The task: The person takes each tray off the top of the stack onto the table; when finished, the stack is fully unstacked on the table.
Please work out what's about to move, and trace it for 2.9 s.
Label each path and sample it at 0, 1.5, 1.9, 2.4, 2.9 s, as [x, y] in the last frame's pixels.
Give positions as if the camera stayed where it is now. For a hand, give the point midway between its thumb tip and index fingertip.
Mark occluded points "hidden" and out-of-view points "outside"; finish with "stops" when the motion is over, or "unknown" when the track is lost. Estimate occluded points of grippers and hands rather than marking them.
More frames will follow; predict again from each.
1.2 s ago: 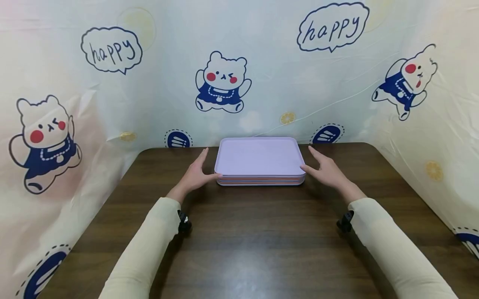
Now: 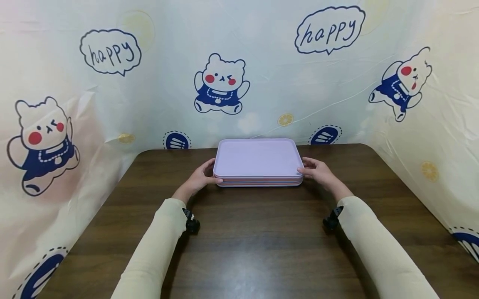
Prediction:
lavender plastic tray: [259, 158] [260, 156] [260, 155] [262, 155] [271, 155]
right hand: [294, 163] [295, 161] [296, 159] [299, 158] [309, 158]

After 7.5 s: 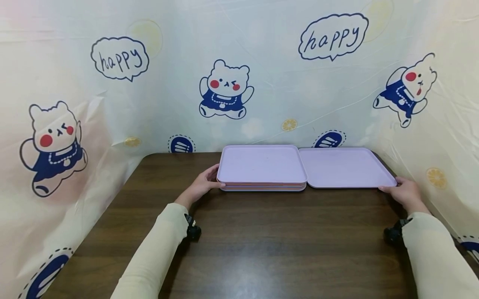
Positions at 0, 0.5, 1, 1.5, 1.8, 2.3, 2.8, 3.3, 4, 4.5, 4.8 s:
lavender plastic tray: [262, 164] [262, 164] [262, 164] [262, 164] [262, 164] [262, 164] [262, 164] [262, 164] [269, 163] [273, 164] [277, 164]
right hand: [384, 183] [381, 183] [378, 172] [341, 164] [320, 164] [299, 164] [295, 168] [296, 169] [303, 166] [308, 167] [312, 167]

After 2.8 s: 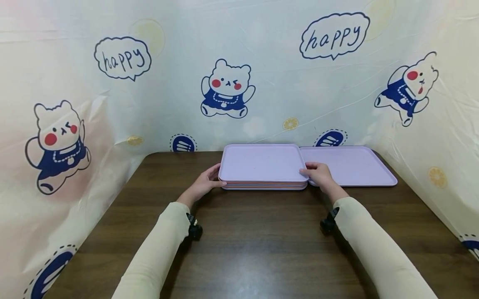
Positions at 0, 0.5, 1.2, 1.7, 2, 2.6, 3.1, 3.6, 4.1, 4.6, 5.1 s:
lavender plastic tray: [263, 163] [263, 163] [270, 162] [274, 163] [278, 163] [285, 169] [284, 184] [278, 201] [273, 218] [271, 222] [270, 224]
right hand: [297, 167] [298, 168] [305, 165] [309, 166] [313, 166] [324, 171] [327, 188] [323, 207] [320, 222] [316, 228] [315, 231]

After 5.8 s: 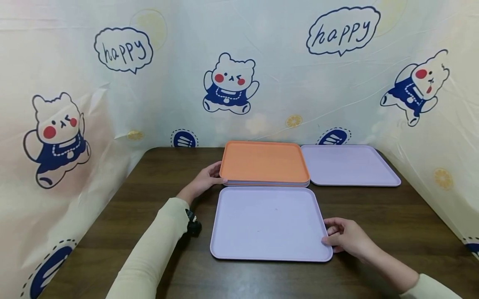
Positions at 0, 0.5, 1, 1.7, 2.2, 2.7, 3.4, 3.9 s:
right hand: [316, 233] [316, 209] [307, 174] [299, 162] [296, 165] [297, 166] [302, 163] [305, 164]

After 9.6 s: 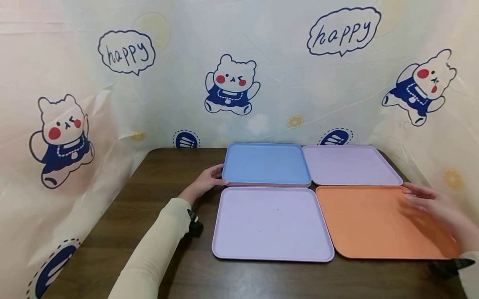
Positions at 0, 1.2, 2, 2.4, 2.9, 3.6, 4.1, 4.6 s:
blue plastic tray: [266, 164] [266, 164] [267, 163] [266, 164] [261, 162] [257, 164] [248, 159] [221, 151]
left hand: [220, 172] [220, 172] [218, 171] [217, 170] [211, 165] [207, 168] [196, 164] [167, 162]
right hand: [395, 190] [311, 171] [300, 173] stops

